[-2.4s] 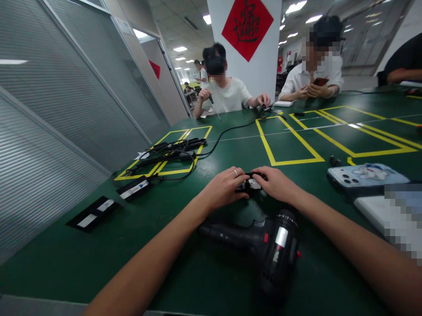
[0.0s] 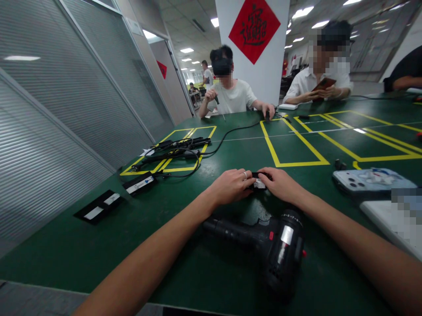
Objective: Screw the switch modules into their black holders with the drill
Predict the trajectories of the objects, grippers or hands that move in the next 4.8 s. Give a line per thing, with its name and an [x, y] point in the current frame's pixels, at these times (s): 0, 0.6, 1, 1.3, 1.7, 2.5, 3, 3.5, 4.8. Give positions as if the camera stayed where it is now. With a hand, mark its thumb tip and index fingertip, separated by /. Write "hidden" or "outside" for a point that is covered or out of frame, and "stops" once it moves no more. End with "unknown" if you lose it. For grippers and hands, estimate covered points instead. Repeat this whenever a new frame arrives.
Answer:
black switch holder: [256, 176] [256, 175] [257, 175] [256, 176] [251, 177] [251, 176] [250, 181] [243, 176] [171, 204]
white switch module: [259, 183] [259, 184] [259, 184] [258, 183] [251, 184] [251, 183] [251, 183] [261, 163] [246, 180]
left hand: [252, 191]/[256, 182] [252, 191]/[257, 181] [252, 192]/[257, 181] [253, 188]/[254, 181] [215, 175]/[216, 177] [221, 171]/[220, 168] [254, 195]/[259, 179] [245, 183]/[244, 171] [181, 208]/[170, 184]
right hand: [258, 175]/[256, 174] [258, 175]/[256, 175] [257, 175]/[256, 176] [258, 176]/[258, 176] [259, 176]/[258, 175] [257, 178]/[255, 171] [258, 186]/[250, 179] [269, 167]/[265, 161] [252, 183]/[245, 179]

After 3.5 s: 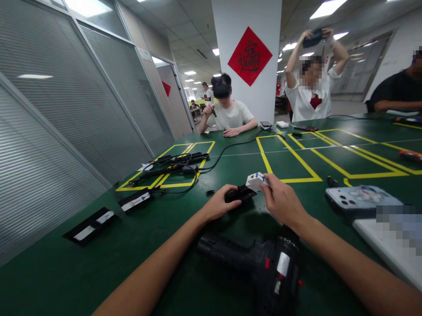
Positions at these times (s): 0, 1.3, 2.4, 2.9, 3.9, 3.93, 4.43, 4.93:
black switch holder: [239, 195] [170, 227] stops
white switch module: [256, 183] [241, 199] hidden [162, 213] [165, 211] [165, 212] [160, 218] [168, 216]
left hand: [241, 202]/[241, 189] [178, 228]/[168, 203] unknown
right hand: [263, 186]/[259, 180] [247, 202]/[241, 198] [242, 211]/[235, 206] [242, 212]/[235, 208] [241, 214]/[238, 213] stops

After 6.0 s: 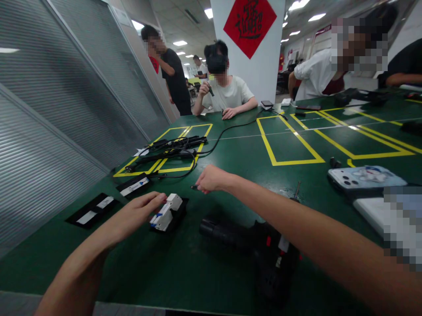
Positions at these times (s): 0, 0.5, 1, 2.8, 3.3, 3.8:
black switch holder: [171, 220] [171, 220] [171, 220] [172, 221] [199, 177] [252, 171]
white switch module: [166, 212] [163, 217] [163, 216] [164, 216] [195, 176] [254, 177]
small black retaining clip: [195, 187] [161, 207] [163, 208] [167, 209] [196, 176] hidden
left hand: [167, 196]/[171, 199] [158, 203]/[161, 201] [164, 203]/[166, 205] [165, 202]/[170, 207] [198, 170]/[199, 172] [258, 174]/[260, 169]
right hand: [191, 181]/[193, 180] [162, 207]/[164, 207] [162, 213]/[174, 202] [167, 211]/[187, 190] [198, 179]/[199, 174] [255, 180]/[257, 163]

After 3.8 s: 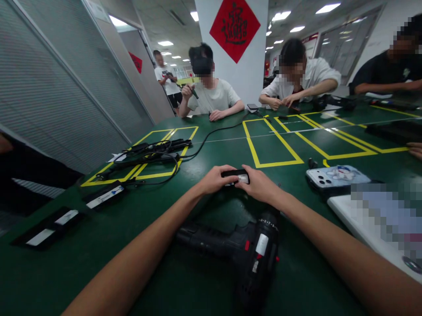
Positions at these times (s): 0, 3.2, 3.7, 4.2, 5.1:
black cordless drill: [248, 253] hidden hidden [152, 267] [160, 253]
right hand: [237, 183]/[239, 166] [280, 151]/[281, 152] [263, 159]/[265, 158] [258, 162]/[260, 160] [243, 176]/[242, 174]

